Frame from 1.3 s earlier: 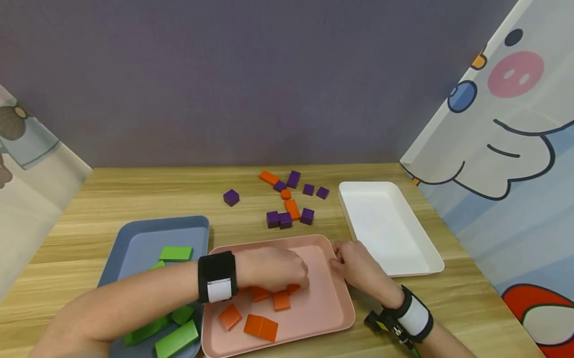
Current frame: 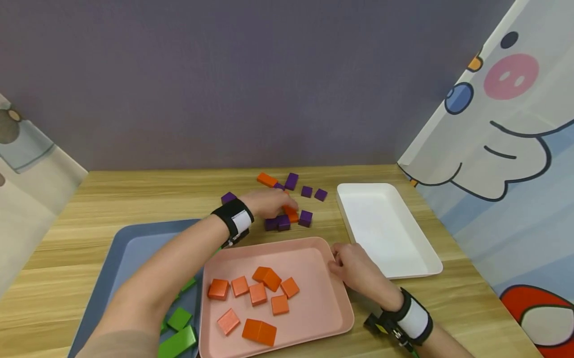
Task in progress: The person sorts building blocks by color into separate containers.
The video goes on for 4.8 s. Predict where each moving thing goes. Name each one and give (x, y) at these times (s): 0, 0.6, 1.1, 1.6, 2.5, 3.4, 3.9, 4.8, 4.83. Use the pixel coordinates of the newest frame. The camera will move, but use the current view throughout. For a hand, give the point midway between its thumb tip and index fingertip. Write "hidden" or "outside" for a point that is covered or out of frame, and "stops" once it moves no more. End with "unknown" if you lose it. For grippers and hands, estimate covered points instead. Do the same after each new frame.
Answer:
orange rectangular block: (291, 214) (287, 214) (291, 224) (304, 271) (304, 286) stops
orange cylinder block: (284, 195) (284, 195) (284, 195) (284, 195) (284, 195) (285, 198) (284, 197) (278, 205) (279, 208)
left hand: (292, 210) (286, 216) (292, 230) (301, 269) (309, 285) (293, 204) (286, 201) (282, 213) (283, 216)

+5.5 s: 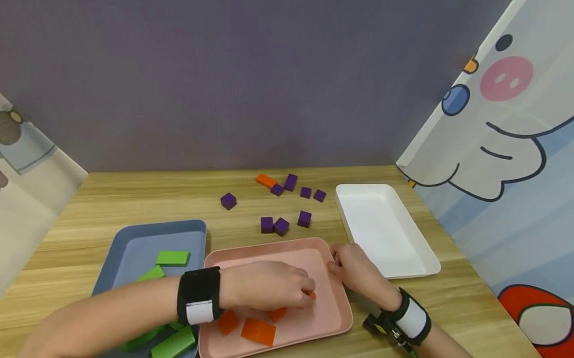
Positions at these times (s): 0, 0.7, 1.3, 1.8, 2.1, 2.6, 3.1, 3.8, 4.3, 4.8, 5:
orange cylinder block: (311, 295) (295, 333) (294, 325) stops
orange rectangular block: (265, 181) (265, 181) (265, 181) (265, 181) (266, 181) (267, 181) (270, 180) (262, 187) (280, 229) (297, 262) (299, 265)
left hand: (300, 311) (301, 338) (301, 306) (289, 226) (278, 196) (270, 182) (270, 184) (264, 193) (281, 233) (296, 266) (297, 265)

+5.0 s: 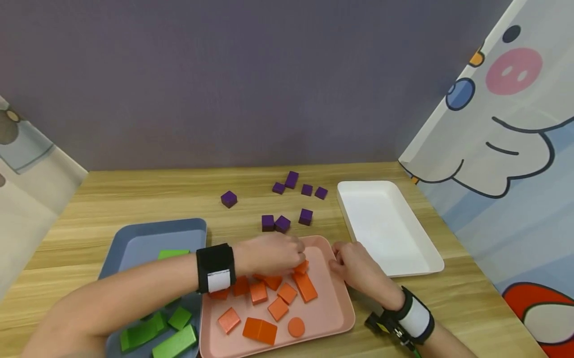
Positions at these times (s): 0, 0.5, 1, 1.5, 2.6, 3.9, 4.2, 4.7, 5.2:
orange rectangular block: (300, 266) (300, 261) (296, 261) (257, 274) stops
pink tray: (278, 296) (278, 296) (278, 296) (278, 296) (275, 292) (230, 309) stops
white tray: (388, 228) (388, 228) (388, 228) (388, 228) (386, 226) (341, 254) (344, 264) (350, 284) (350, 287)
left hand: (299, 267) (296, 263) (291, 262) (282, 296) outside (299, 318) (304, 305) (302, 313) (302, 315)
right hand: (335, 265) (335, 264) (335, 264) (336, 263) (420, 220) (379, 254) (383, 262) (393, 279) (352, 204)

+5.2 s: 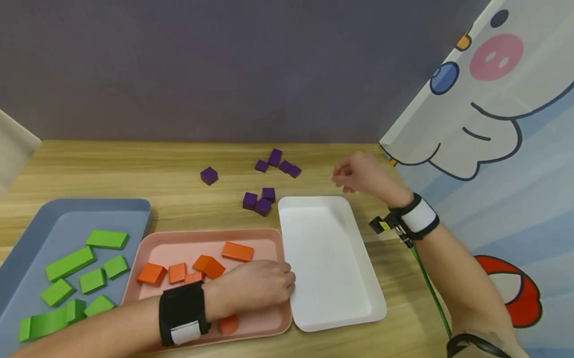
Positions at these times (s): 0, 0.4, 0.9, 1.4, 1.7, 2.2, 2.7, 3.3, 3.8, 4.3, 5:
flat purple block: (294, 171) (294, 171) (292, 169) (297, 169) (302, 174) (294, 224) (289, 235) stops
purple cube: (268, 194) (268, 194) (268, 194) (268, 194) (268, 194) (268, 194) (268, 194) (268, 194) (268, 194) (268, 192) (284, 193)
right hand: (336, 184) (309, 170) (297, 174) (301, 172) (302, 177) (294, 226) (291, 240) (291, 218) (273, 192) (266, 195) (282, 196)

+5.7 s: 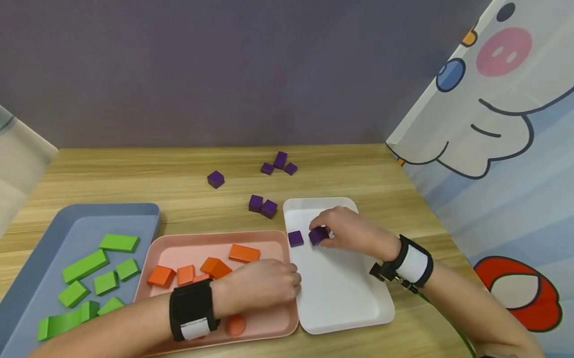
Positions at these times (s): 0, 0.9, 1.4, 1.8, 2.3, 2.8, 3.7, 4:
purple cube: (269, 209) (269, 209) (268, 209) (267, 208) (276, 206) (302, 212) (316, 223) (317, 225)
right hand: (318, 240) (291, 215) (268, 211) (268, 211) (273, 207) (300, 214) (316, 225) (303, 211)

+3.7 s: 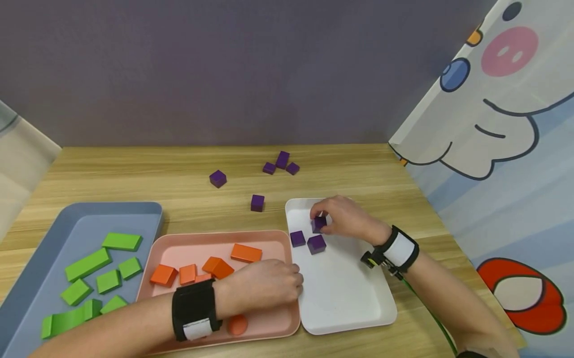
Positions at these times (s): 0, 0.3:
right hand: (318, 226) (305, 211)

